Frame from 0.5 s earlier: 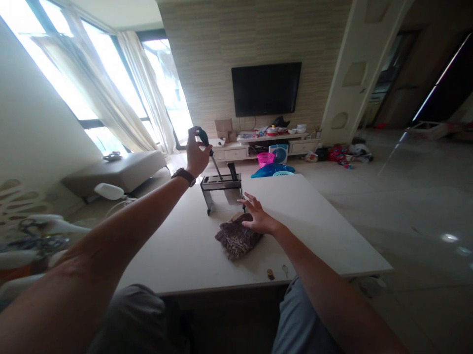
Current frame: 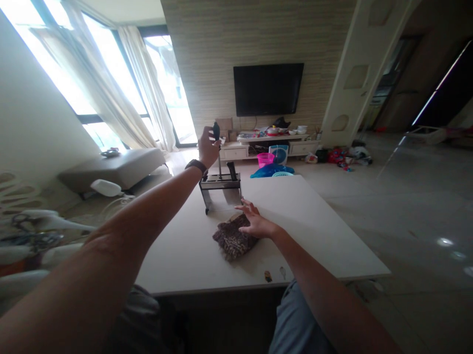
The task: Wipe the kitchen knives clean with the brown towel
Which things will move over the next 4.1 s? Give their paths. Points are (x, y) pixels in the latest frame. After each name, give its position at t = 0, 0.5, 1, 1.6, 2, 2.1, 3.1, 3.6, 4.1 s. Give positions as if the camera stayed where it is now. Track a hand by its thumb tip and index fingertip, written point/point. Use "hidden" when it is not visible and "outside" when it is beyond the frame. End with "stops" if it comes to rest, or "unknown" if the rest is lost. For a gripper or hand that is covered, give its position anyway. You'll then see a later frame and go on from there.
slim black-handled knife: (219, 151) (218, 171) (220, 179) stops
left hand: (218, 142)/(216, 130) (218, 165)/(216, 158) (220, 173)/(219, 166) (215, 186)/(214, 175) (198, 219)/(194, 228) (192, 218)/(193, 225) (185, 225)/(186, 226) (185, 226)/(187, 228) (187, 228)/(190, 229)
right hand: (240, 232)/(233, 210) (240, 236)/(233, 214) (238, 237)/(232, 218) (239, 235)/(232, 219) (238, 226)/(239, 228) (238, 233)/(238, 233) (249, 219)/(244, 218) (247, 220)/(242, 219) (246, 220)/(241, 219)

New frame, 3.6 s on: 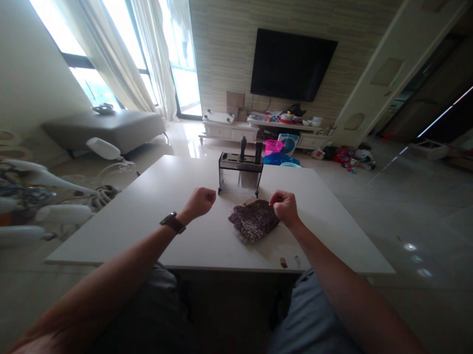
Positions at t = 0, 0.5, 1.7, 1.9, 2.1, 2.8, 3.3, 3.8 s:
left hand: (207, 204)/(210, 206) (209, 206)/(212, 208) (211, 208)/(215, 210) (211, 208)/(215, 210) (211, 208)/(215, 210) (211, 209)/(216, 211) (211, 209)/(216, 211) (218, 215)/(222, 218)
right hand: (276, 207)/(270, 205) (276, 208)/(269, 205) (273, 210)/(266, 207) (272, 210)/(265, 208) (272, 210)/(265, 208) (272, 211)/(265, 208) (271, 211)/(264, 209) (266, 194)/(268, 189)

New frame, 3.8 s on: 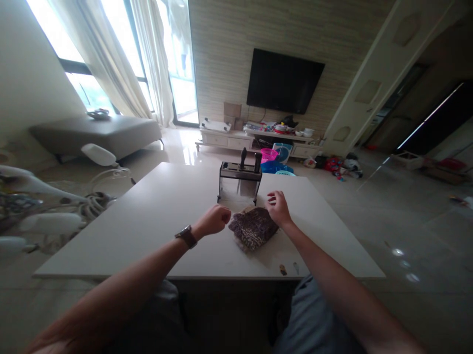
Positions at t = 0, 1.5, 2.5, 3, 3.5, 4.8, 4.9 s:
black-handled cleaver: (250, 184) (263, 146) (247, 232) (243, 232) (242, 222) (245, 191) (249, 191)
fluffy brown towel: (253, 228) (253, 228) (253, 228) (253, 228) (257, 218) (272, 195) (273, 197)
left hand: (219, 223)/(224, 226) (225, 226)/(229, 229) (252, 224)/(258, 238) (253, 250)/(251, 251) (252, 249)/(248, 253) (247, 228)/(238, 232) (246, 231)/(239, 234)
right hand: (266, 202)/(267, 197) (270, 115)/(275, 110) (244, 243)/(250, 239) (262, 218)/(266, 215) (261, 215)/(260, 215) (278, 197)/(280, 192) (275, 198)/(278, 194)

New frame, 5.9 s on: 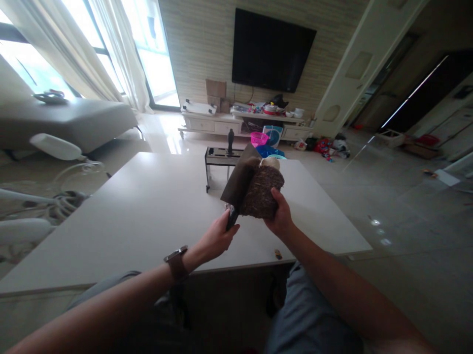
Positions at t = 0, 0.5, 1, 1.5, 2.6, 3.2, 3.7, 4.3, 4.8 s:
black-handled cleaver: (239, 181) (247, 182) (251, 183) (257, 178) (246, 176) (243, 166) (229, 162) (248, 182) (244, 179)
fluffy brown towel: (262, 189) (264, 198) (280, 185) (272, 199) (262, 194) (262, 192) (263, 191) (260, 199) (270, 192)
left hand: (240, 226)/(237, 221) (247, 233)/(243, 228) (235, 211)/(231, 222) (231, 211)/(224, 206) (227, 207)/(222, 208) (222, 202)/(218, 201) (214, 195)/(209, 196) (238, 213)/(232, 214) (232, 207)/(224, 210)
right hand: (272, 187)/(265, 185) (261, 197)/(255, 194) (283, 177)/(275, 176) (268, 188)/(262, 189) (262, 193)/(263, 187) (265, 190)/(264, 185) (265, 191)/(267, 184) (257, 195)/(259, 189) (269, 185)/(266, 184)

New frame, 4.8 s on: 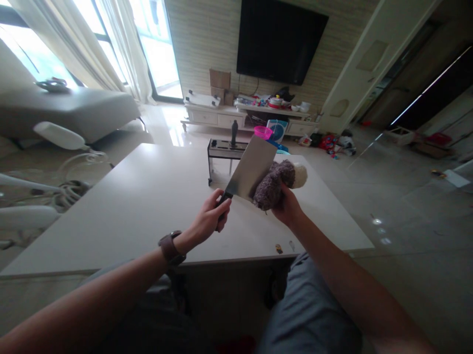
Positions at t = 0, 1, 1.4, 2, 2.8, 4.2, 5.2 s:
black-handled cleaver: (248, 171) (252, 186) (249, 178) (249, 177) (242, 197) (238, 204) (242, 201)
fluffy brown towel: (276, 184) (275, 187) (257, 199) (266, 190) (280, 183) (272, 189) (279, 184)
left hand: (234, 199)/(226, 203) (240, 213)/(235, 209) (236, 216)/(233, 206) (233, 207)/(228, 200) (222, 204)/(219, 207) (220, 207)/(215, 211) (225, 205)/(220, 209)
right hand: (273, 179)/(270, 177) (269, 184)/(269, 180) (247, 203)/(254, 191) (258, 193)/(264, 181) (274, 186)/(276, 176) (265, 190)/(268, 181) (272, 183)/(276, 175)

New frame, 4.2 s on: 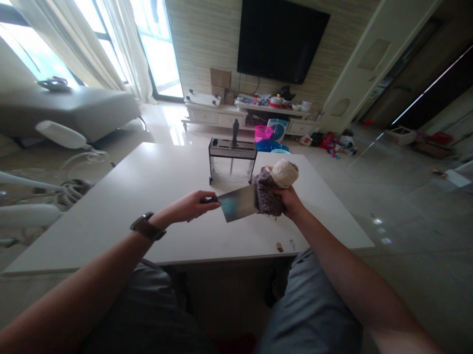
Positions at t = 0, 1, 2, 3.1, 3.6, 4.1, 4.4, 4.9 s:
black-handled cleaver: (239, 203) (243, 199) (252, 177) (253, 179) (252, 186) (243, 171) (250, 179) (254, 184)
left hand: (221, 205)/(216, 209) (226, 204)/(221, 207) (238, 203)/(233, 208) (238, 202)/(230, 203) (239, 203)/(230, 205) (230, 192)/(219, 194) (239, 201)/(229, 203) (241, 205)/(233, 206)
right hand: (265, 189)/(268, 180) (273, 181)/(276, 173) (258, 188)/(261, 182) (262, 188)/(265, 179) (269, 182)/(269, 178) (271, 182)/(273, 176) (263, 184)/(264, 181) (265, 185)/(267, 178)

